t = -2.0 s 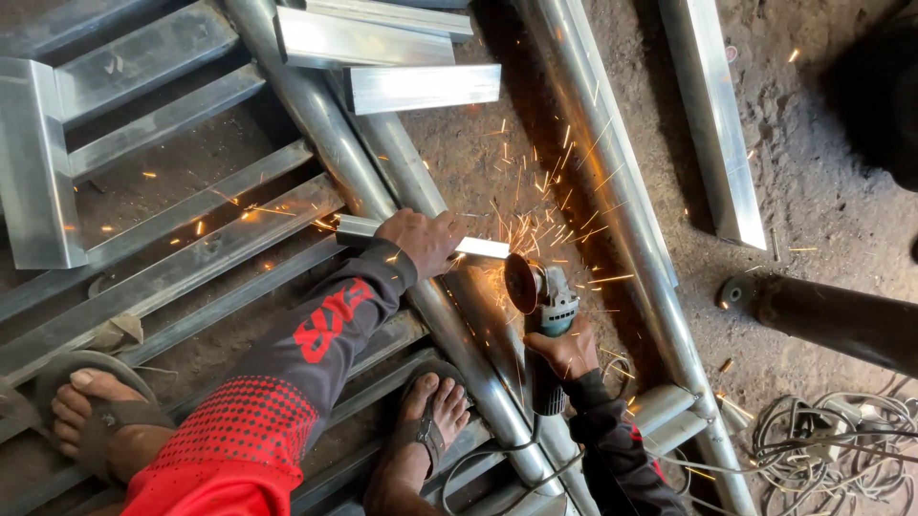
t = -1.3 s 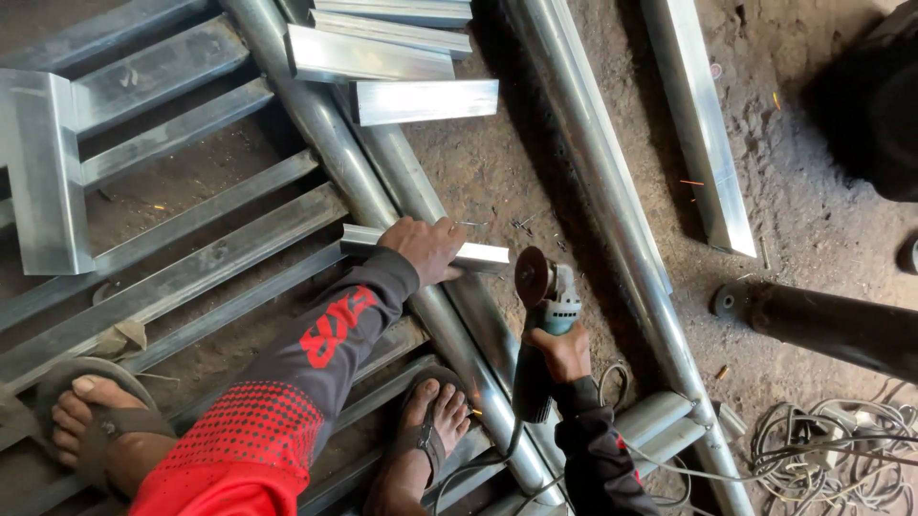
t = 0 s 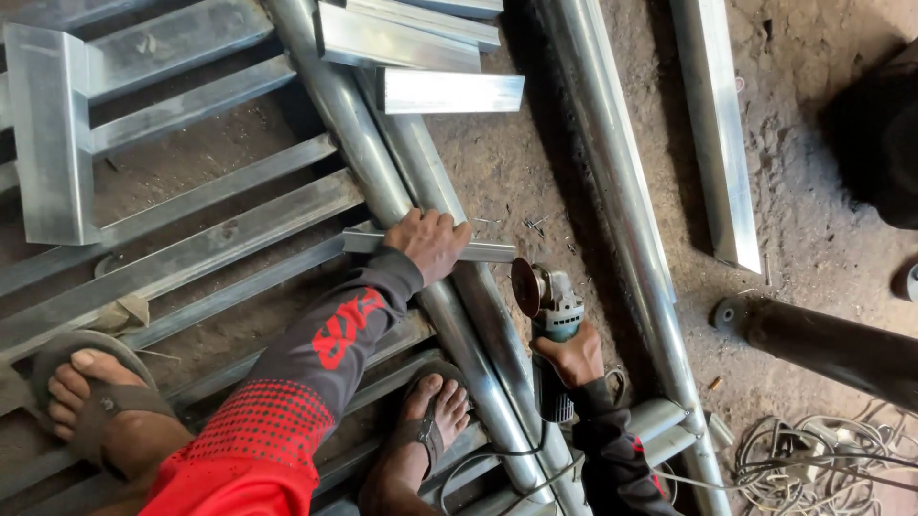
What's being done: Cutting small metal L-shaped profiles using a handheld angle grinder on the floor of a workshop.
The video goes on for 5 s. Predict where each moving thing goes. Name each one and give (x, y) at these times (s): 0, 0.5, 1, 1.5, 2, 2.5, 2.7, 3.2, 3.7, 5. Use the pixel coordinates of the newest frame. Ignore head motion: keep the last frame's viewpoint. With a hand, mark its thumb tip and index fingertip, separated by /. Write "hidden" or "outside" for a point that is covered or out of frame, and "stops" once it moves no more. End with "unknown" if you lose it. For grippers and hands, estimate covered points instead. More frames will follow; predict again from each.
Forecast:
teal angle grinder: (556, 318) (556, 322) (559, 314) (559, 305) (557, 315) (571, 312) (576, 315) (567, 298) stops
short silver metal profile: (429, 247) (429, 247) (430, 247) (430, 247) (431, 248) (428, 250) (434, 270) stops
left hand: (449, 258)/(449, 242) (447, 259)/(447, 244) (454, 242)/(449, 244) (455, 240)/(447, 246) (453, 248)/(448, 243) (452, 260)/(455, 235) (456, 271)/(451, 247) (459, 257)/(453, 253) stops
right hand: (528, 337)/(549, 332) (529, 339)/(551, 332) (528, 343)/(552, 310) (530, 328)/(553, 282) (526, 334)/(546, 312) (542, 334)/(563, 323) (540, 335)/(567, 332) (534, 317)/(554, 317) stops

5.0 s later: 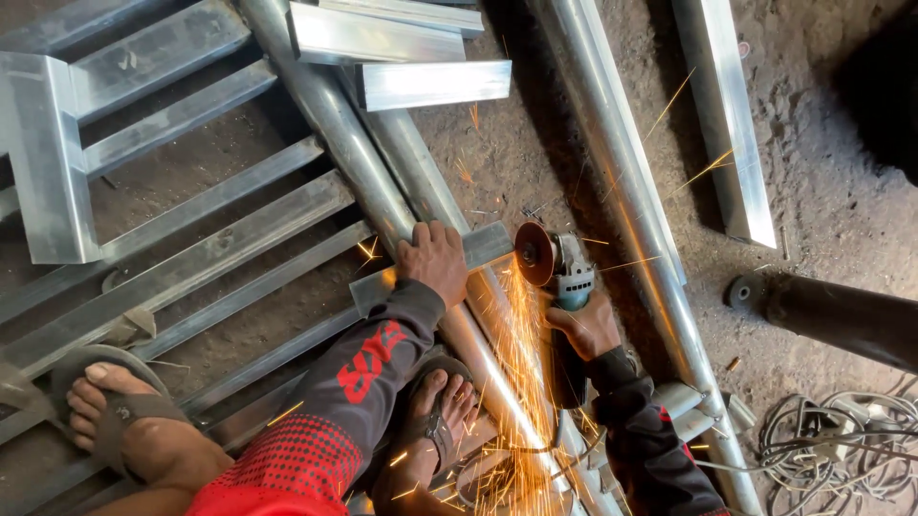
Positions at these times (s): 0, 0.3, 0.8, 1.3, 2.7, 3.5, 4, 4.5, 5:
teal angle grinder: (569, 291) (570, 289) (567, 289) (571, 328) (550, 323) (545, 320) stops
short silver metal profile: (430, 269) (432, 268) (430, 269) (420, 251) stops
right hand: (533, 310)/(555, 304) (551, 302)/(567, 308) (536, 310)/(560, 303) (542, 352)/(563, 346) (512, 346)/(533, 337) (509, 331)/(532, 330) (517, 331)/(539, 321) stops

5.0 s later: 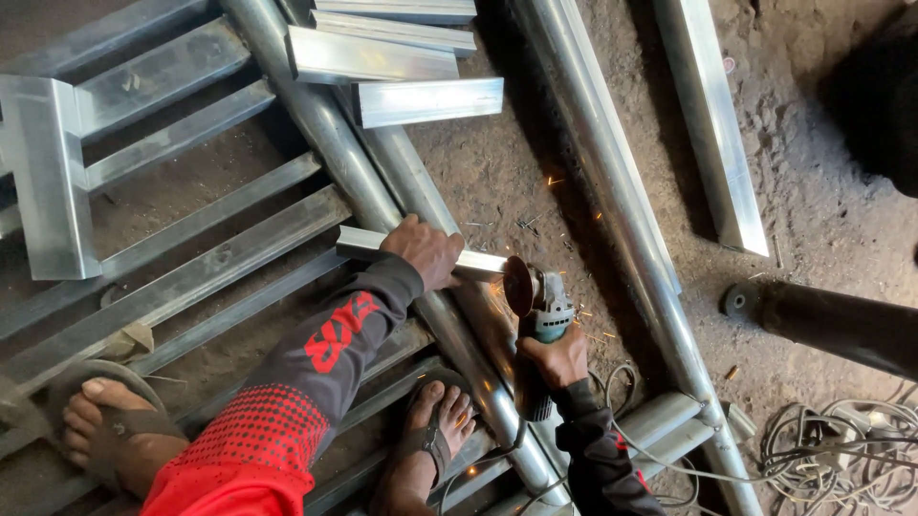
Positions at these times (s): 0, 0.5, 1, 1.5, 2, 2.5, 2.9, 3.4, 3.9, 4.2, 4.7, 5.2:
teal angle grinder: (546, 321) (551, 327) (549, 323) (548, 324) (593, 361) (585, 385) (576, 384) (579, 369) (579, 376) (607, 366) (563, 369) (558, 320)
short silver metal profile: (423, 255) (421, 255) (422, 254) (421, 256) (415, 277) (414, 265) (424, 276) (370, 58) (247, 19) stops
short silver metal profile: (49, 178) (49, 178) (49, 178) (49, 178) (49, 178) (49, 178) (49, 178) (49, 178) (47, 176) (80, 133) (423, 249) (426, 251)
left hand: (446, 276)/(441, 257) (451, 280)/(444, 254) (453, 283)/(446, 251) (456, 286)/(443, 254) (411, 286)/(443, 255) (448, 251)/(428, 245) (419, 248)/(440, 261) (357, 29)/(356, 38) (123, 199)/(2, 162) (97, 174)/(59, 153) (435, 248)/(437, 240) (441, 245)/(434, 246)
right hand: (513, 341)/(539, 333) (518, 348)/(538, 340) (509, 343)/(541, 337) (518, 343)/(537, 337) (566, 374)/(576, 370) (560, 396)/(568, 394) (553, 396)/(556, 389) (544, 405)/(549, 387) (423, 404)/(429, 400) (449, 380)/(468, 374) (532, 403)/(554, 379) (536, 357)/(560, 337)

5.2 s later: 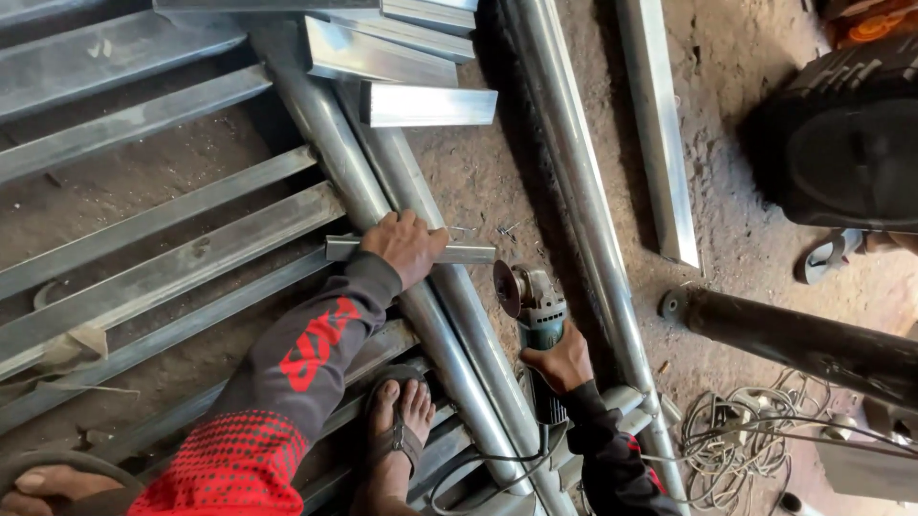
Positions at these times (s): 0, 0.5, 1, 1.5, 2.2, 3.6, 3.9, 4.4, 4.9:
teal angle grinder: (539, 321) (540, 320) (544, 307) (543, 307) (539, 314) (545, 296) (550, 295) stops
short silver metal profile: (412, 252) (413, 252) (412, 252) (413, 252) (414, 253) (427, 276) stops
left hand: (427, 246)/(421, 248) (426, 241)/(426, 246) (426, 241)/(427, 250) (427, 243)/(421, 257) (428, 253)/(423, 251) (445, 263)/(433, 253) (459, 276)/(434, 249) (446, 252)/(436, 253) (446, 254)/(437, 254)
right hand: (520, 355)/(539, 337) (525, 352)/(542, 334) (520, 344)/(541, 329) (516, 340)/(538, 327) (518, 342)/(539, 330) (520, 327)/(535, 312) (516, 330)/(534, 314) (531, 333)/(544, 319) (520, 330)/(537, 317)

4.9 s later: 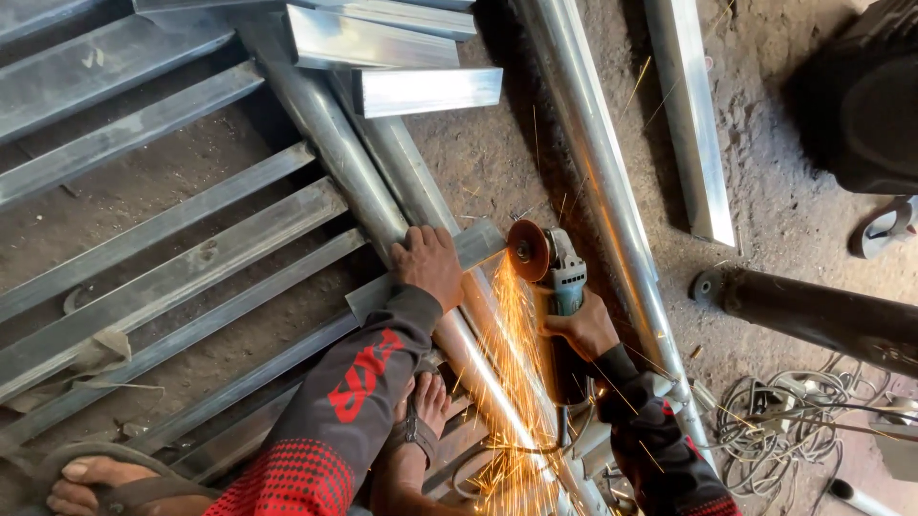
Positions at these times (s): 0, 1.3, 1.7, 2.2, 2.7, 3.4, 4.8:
teal angle grinder: (564, 284) (564, 287) (557, 306) (549, 320) (549, 318) (548, 315) (547, 331)
short silver metal profile: (425, 271) (426, 273) (426, 271) (416, 255) (417, 248) (418, 246) (400, 245)
left hand: (448, 248)/(439, 249) (448, 257)/(440, 253) (453, 267)/(438, 252) (441, 253)/(438, 249) (440, 263)/(444, 240) (446, 268)/(442, 244) (435, 260)/(427, 242)
right hand: (529, 325)/(547, 311) (536, 325)/(556, 312) (533, 339)/(559, 311) (520, 353)/(544, 335) (523, 348)/(547, 330) (524, 344)/(545, 320) (517, 364)/(541, 344)

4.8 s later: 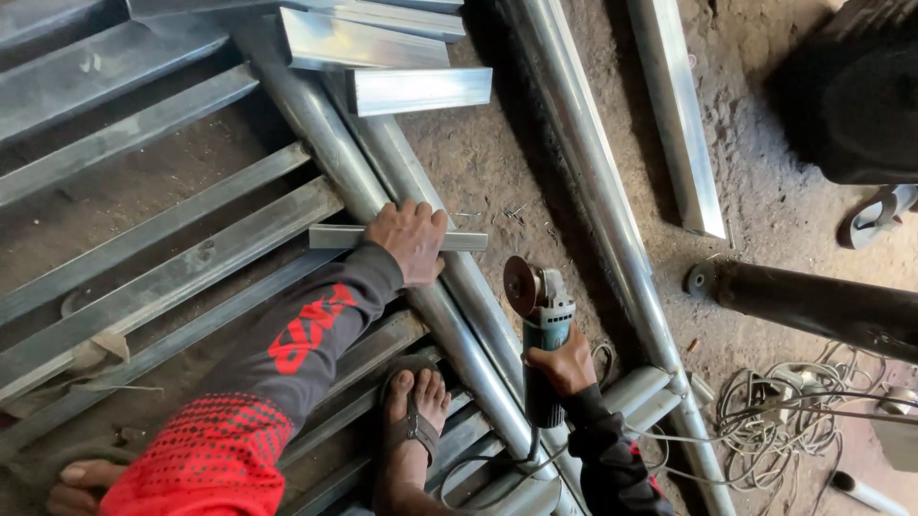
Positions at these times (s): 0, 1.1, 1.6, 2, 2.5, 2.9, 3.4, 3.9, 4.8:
teal angle grinder: (546, 321) (545, 302) (540, 292) (541, 298) (541, 296) (541, 294) (548, 287) stops
short silver metal profile: (399, 239) (403, 239) (403, 240) (404, 242) (402, 242) (401, 241) (413, 265) stops
left hand: (434, 254)/(426, 236) (428, 225)/(429, 239) (428, 227)/(426, 242) (428, 230)/(428, 241) (429, 230)/(424, 245) (427, 236)/(431, 238) (435, 249)/(433, 249) stops
right hand: (519, 355)/(541, 334) (523, 338)/(551, 313) (508, 328)/(529, 302) (520, 329)/(539, 304) (520, 331)/(546, 302) (524, 327)/(537, 302) (515, 322)/(540, 304) (512, 317)/(533, 306) (502, 318)/(528, 303)

